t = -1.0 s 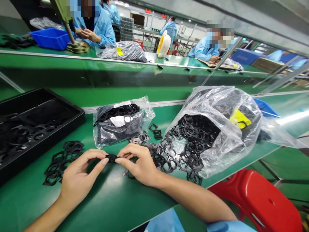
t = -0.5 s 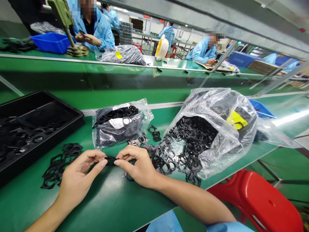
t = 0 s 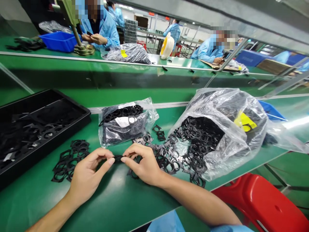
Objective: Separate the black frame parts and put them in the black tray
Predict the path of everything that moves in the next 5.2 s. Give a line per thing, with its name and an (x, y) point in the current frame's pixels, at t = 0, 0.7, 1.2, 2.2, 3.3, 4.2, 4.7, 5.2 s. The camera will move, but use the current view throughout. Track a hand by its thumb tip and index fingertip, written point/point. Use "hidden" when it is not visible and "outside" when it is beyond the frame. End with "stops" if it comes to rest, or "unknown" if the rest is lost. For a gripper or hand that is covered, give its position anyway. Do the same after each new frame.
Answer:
black plastic frame part: (118, 159) (119, 159) (117, 156) (117, 154) (117, 153) (118, 152) (118, 153) (118, 155)
left hand: (113, 158)/(111, 158) (114, 158)/(113, 157) (111, 156)/(115, 152) (112, 156)/(115, 153) (115, 152)/(116, 150) (116, 153)/(115, 150) (117, 154)/(116, 150) (116, 154)/(120, 148)
right hand: (121, 158)/(123, 159) (119, 157)/(124, 157) (118, 150)/(122, 146) (122, 151)/(119, 153) (117, 153)/(119, 151) (116, 150)/(125, 149) (117, 151)/(124, 151) (116, 155)/(120, 154)

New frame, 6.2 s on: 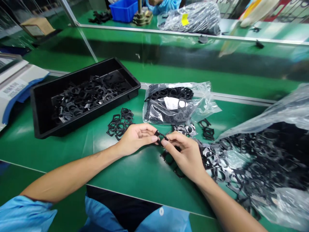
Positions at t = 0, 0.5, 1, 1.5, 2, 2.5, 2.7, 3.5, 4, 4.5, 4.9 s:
black plastic frame part: (160, 138) (161, 138) (161, 139) (161, 140) (162, 138) (163, 143) (162, 141) (161, 141) (161, 141) (109, 96) hidden
left hand: (161, 138)/(157, 135) (161, 141)/(159, 136) (160, 140)/(157, 136) (161, 142)/(159, 141) (160, 139)/(161, 132) (162, 145)/(159, 141) (161, 142)/(159, 138) (162, 139)/(159, 137) (160, 136)/(159, 135) (122, 91)/(125, 90) (124, 104)/(127, 106)
right hand: (160, 140)/(162, 142) (161, 139)/(163, 141) (163, 136)/(161, 143) (164, 138)/(162, 143) (163, 137)/(162, 142) (162, 138)/(162, 147) (163, 138)/(163, 141) (162, 142)/(163, 138) (163, 140)/(164, 137) (163, 149)/(164, 146) (164, 145)/(162, 144)

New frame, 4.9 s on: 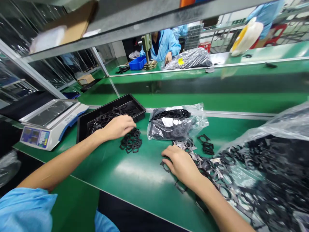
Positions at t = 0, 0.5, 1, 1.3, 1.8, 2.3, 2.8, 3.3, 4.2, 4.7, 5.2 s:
black plastic frame part: hidden (166, 166) (164, 155) (164, 146) (161, 144) (163, 150) (162, 146) (160, 146) stops
thin black plastic frame: (134, 131) (150, 135) (158, 148) (155, 137) (157, 143) (160, 150) (160, 147) stops
left hand: (134, 124)/(136, 126) (150, 138)/(149, 137) (155, 146)/(156, 147) (154, 144)/(155, 139) (154, 143)/(154, 141) (161, 149)/(160, 150) (157, 145)/(157, 145) (157, 143)/(156, 144) (156, 145)/(156, 144) stops
right hand: (166, 159)/(164, 158) (164, 163)/(167, 161) (162, 153)/(162, 157) (166, 141)/(164, 149) (163, 148)/(165, 146) (162, 153)/(160, 142) (164, 142)/(163, 145) (159, 148)/(160, 146) (157, 152)/(157, 148) (156, 150)/(159, 150) (158, 151)/(157, 152)

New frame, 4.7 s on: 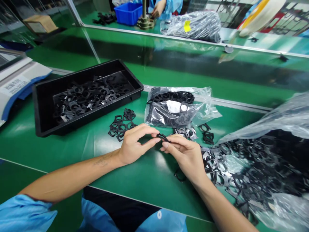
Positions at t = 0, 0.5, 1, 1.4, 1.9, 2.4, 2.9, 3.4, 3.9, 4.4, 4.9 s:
right hand: (160, 144)/(163, 142) (161, 144)/(160, 144) (162, 142)/(160, 146) (163, 143)/(160, 144) (165, 141)/(161, 136) (167, 141)/(170, 141) (167, 141)/(169, 145) (168, 140)/(174, 138) (170, 142)/(169, 140) (167, 143)/(170, 142) (165, 141)/(167, 139)

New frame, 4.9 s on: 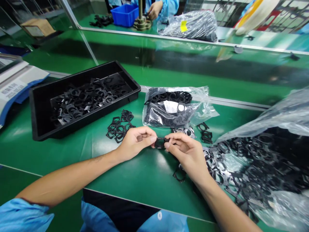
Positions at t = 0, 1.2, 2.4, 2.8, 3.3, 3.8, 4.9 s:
left hand: (158, 137)/(155, 141) (158, 139)/(158, 141) (158, 144)/(161, 138) (157, 138)/(160, 134) (159, 136)/(157, 140) (160, 141)/(158, 138) (160, 138)/(155, 137)

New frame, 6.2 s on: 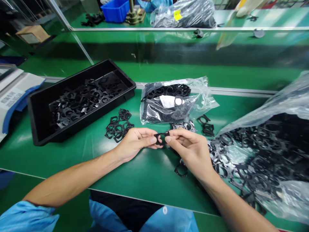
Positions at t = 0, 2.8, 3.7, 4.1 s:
black plastic frame part: (161, 139) (153, 142) (159, 136) (159, 136)
thin black plastic frame: (161, 139) (153, 142) (159, 136) (159, 136)
left hand: (159, 139)/(158, 136) (150, 142)/(148, 136) (158, 136)/(155, 132) (158, 136)/(155, 132)
right hand: (164, 137)/(167, 136) (155, 146)/(155, 146) (162, 135)/(160, 138) (162, 134)/(158, 141)

